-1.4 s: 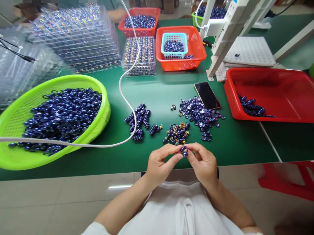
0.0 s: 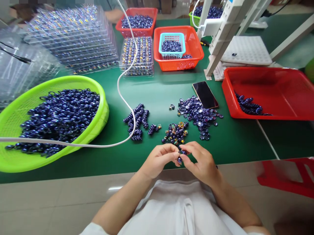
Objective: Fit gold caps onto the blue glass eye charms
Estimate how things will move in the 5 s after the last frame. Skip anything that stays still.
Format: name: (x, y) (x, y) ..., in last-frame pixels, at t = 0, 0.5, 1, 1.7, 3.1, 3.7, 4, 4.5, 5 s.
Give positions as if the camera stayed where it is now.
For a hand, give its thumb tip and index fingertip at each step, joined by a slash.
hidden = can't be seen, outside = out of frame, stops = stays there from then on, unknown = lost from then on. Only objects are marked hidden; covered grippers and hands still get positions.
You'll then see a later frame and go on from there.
left hand: (182, 154)/(180, 157) (187, 166)/(185, 146) (186, 168)/(186, 156) unknown
right hand: (184, 155)/(180, 148) (182, 159)/(179, 156) (180, 163)/(177, 162) (193, 143)/(189, 138) (183, 161)/(175, 151) (184, 160)/(184, 160) (182, 158)/(181, 158) (183, 156)/(185, 160) (182, 155)/(182, 154)

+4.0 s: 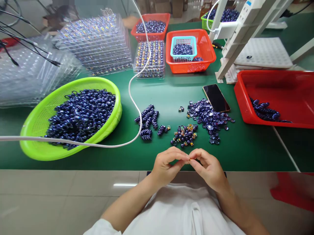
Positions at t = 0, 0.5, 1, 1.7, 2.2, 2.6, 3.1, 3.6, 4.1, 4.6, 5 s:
blue charm with gold cap: hidden (191, 162) (189, 158) (189, 156) (191, 156) (194, 153) (189, 154) (187, 153) (186, 153) (186, 153) (189, 155)
left hand: (188, 160)/(191, 162) (169, 142)/(170, 134) (159, 138)/(160, 135) (183, 153)/(183, 145) (189, 154)/(189, 146) (189, 154)/(188, 148) (188, 156)/(193, 151) (187, 156)/(194, 150) (186, 150)/(185, 147) (186, 151)/(187, 149) (187, 155)/(193, 150)
right hand: (191, 160)/(190, 161) (192, 159)/(194, 163) (191, 158)/(191, 156) (194, 158)/(192, 158) (196, 158)/(194, 158) (197, 155)/(195, 156) (193, 154)/(193, 156) (188, 152)/(191, 154) (192, 154)/(189, 149) (191, 155)/(188, 155) (192, 153)/(191, 155)

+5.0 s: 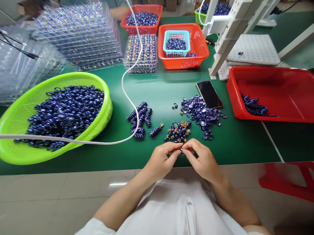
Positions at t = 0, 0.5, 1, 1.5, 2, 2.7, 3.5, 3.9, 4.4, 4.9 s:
blue charm with gold cap: (182, 151) (175, 155) (179, 155) (184, 154) (182, 153) (185, 153) (185, 153) (187, 153) (184, 149) (180, 150)
left hand: (181, 151)/(186, 147) (181, 148)/(182, 148) (182, 149)/(183, 148) (183, 152)/(186, 148) (183, 151)/(186, 147) (183, 151)/(183, 146) (182, 153)/(186, 152) (185, 151)/(186, 150) (183, 146)/(183, 143) (180, 149)/(179, 145)
right hand: (185, 150)/(184, 152) (187, 155)/(179, 153) (186, 158)/(179, 157) (190, 155)/(185, 151) (189, 153)/(183, 148) (188, 151)/(185, 150) (186, 150)/(184, 152) (205, 141)/(202, 137) (189, 154)/(186, 151) (184, 151)/(184, 148)

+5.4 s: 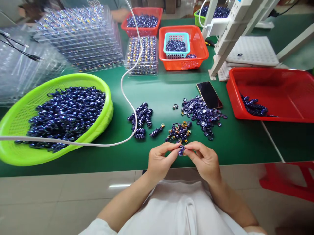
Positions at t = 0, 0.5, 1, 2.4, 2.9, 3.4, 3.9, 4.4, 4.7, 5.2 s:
blue charm with gold cap: (181, 151) (185, 153) (185, 154) (185, 158) (185, 159) (186, 158) (182, 157) (173, 159) (126, 144) hidden
left hand: (179, 150)/(182, 145) (182, 154)/(185, 149) (181, 152)/(186, 149) (186, 154)/(185, 156) (185, 154)/(184, 158) (185, 158)/(188, 147) (188, 164)/(189, 153) (180, 168)/(180, 152) (133, 146)/(130, 136) (96, 119)/(82, 102)
right hand: (186, 152)/(185, 150) (185, 152)/(182, 147) (185, 151)/(182, 149) (188, 156)/(184, 152) (186, 156)/(183, 151) (186, 156)/(185, 156) (182, 159)/(181, 161) (175, 162)/(171, 161) (185, 148)/(180, 142) (190, 141)/(187, 140)

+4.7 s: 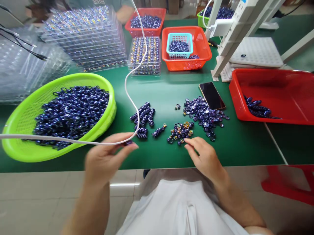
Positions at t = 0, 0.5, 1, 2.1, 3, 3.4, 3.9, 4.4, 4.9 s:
blue charm with gold cap: hidden (188, 138) (190, 148) hidden (185, 155) (187, 155) (186, 155) (185, 156) (185, 153)
stack of shiny blue rings: (158, 132) (158, 132) (158, 132) (158, 132) (158, 132) (158, 132) (158, 134) (158, 138) (165, 139)
left hand: (136, 145)/(133, 135) (100, 118)/(87, 101) (192, 155)/(192, 153) (185, 158)/(188, 157) (169, 149)/(172, 144) (156, 136)/(156, 133) (155, 139)/(153, 139) (154, 142)/(154, 144) (163, 143)/(161, 140)
right hand: (187, 148)/(182, 142) (191, 141)/(189, 140) (191, 149)/(193, 147) (187, 156)/(188, 156) (189, 154)/(188, 157) stops

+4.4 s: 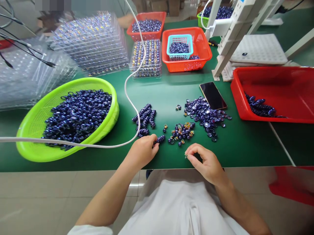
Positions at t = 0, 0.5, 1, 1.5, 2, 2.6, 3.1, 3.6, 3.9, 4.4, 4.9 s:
blue charm with gold cap: (186, 156) (186, 153) (184, 154) (187, 154) (182, 155) (185, 152) (185, 154) (184, 152) (183, 151) (181, 153) (185, 149)
stack of shiny blue rings: (159, 139) (166, 140) (163, 139) stops
left hand: (156, 143)/(156, 144) (164, 143)/(162, 140) (182, 151)/(183, 146) (184, 157)/(185, 151) (184, 151)/(187, 144) (185, 154)/(187, 150) (185, 156)/(188, 151) (185, 153)/(187, 148) (183, 148)/(183, 146) (184, 151)/(183, 150) (185, 152)/(187, 146)
right hand: (190, 155)/(190, 159) (190, 154)/(189, 157) (189, 157)/(187, 158) (191, 156)/(189, 158) (187, 158)/(185, 159) (187, 151)/(188, 154) (186, 152)/(189, 155) (184, 149)/(189, 153) (189, 151)/(187, 147) (187, 156)/(183, 154) (189, 148)/(189, 151)

